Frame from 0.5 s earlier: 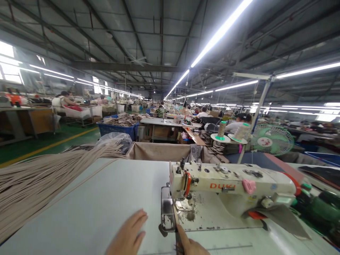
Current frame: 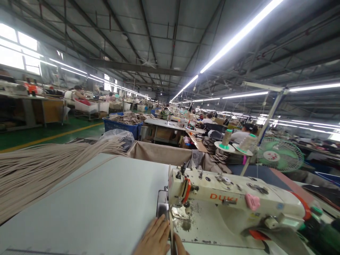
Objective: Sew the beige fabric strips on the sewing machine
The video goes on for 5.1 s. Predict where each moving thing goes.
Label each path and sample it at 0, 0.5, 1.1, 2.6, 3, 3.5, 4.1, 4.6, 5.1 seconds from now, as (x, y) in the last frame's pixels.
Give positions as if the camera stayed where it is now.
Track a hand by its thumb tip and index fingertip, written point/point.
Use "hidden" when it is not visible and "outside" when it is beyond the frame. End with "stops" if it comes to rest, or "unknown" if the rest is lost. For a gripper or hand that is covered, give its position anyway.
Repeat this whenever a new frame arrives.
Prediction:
beige fabric strip: (172, 230) (172, 233) (171, 243) hidden hidden (165, 177) (155, 181) (148, 190) (152, 196)
left hand: (163, 238)/(171, 225) (164, 244)/(172, 225) (170, 251)/(172, 225) (168, 231)/(171, 217) (164, 217)/(169, 218) (170, 200)/(174, 197) (164, 212)/(164, 212) (164, 217)/(164, 220) (168, 228)/(169, 226)

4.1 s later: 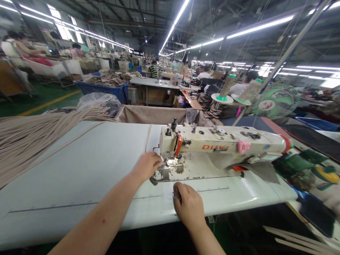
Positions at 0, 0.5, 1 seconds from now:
beige fabric strip: (148, 140) (142, 149) (147, 153)
left hand: (161, 163)/(161, 163) (161, 167)/(161, 169) (164, 174)/(166, 172)

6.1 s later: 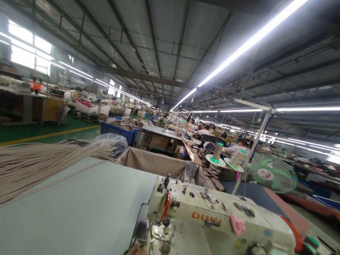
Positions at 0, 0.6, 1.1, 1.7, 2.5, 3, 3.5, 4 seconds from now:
beige fabric strip: hidden hidden hidden outside outside outside outside (147, 248)

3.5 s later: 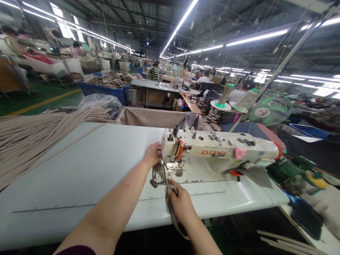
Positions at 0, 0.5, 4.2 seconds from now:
beige fabric strip: (170, 204) (167, 176) (167, 175)
left hand: (162, 153)/(166, 150) (156, 147)/(156, 151) (162, 180)/(167, 171)

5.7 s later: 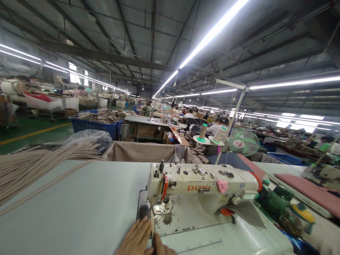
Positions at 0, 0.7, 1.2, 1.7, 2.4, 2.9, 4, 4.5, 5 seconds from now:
beige fabric strip: (152, 227) (152, 222) hidden hidden (133, 181) (128, 187) (126, 198) (137, 204) (149, 210)
small dark thread snips: hidden hidden hidden hidden hidden hidden (165, 249) outside outside
left hand: (151, 242)/(152, 224) (150, 243)/(153, 222) (149, 230)/(152, 213) (145, 209)/(151, 204) (146, 208)/(147, 206) (142, 216)/(148, 215) (144, 237)/(152, 237) unknown

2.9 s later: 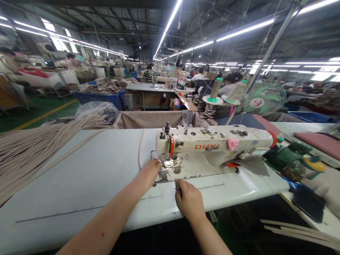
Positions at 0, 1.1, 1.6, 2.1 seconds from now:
beige fabric strip: (140, 149) (140, 157) (150, 161) (161, 165)
small dark thread snips: hidden (177, 189) (175, 193) (173, 199)
left hand: (157, 169)/(161, 168) (160, 182)/(166, 182) unknown

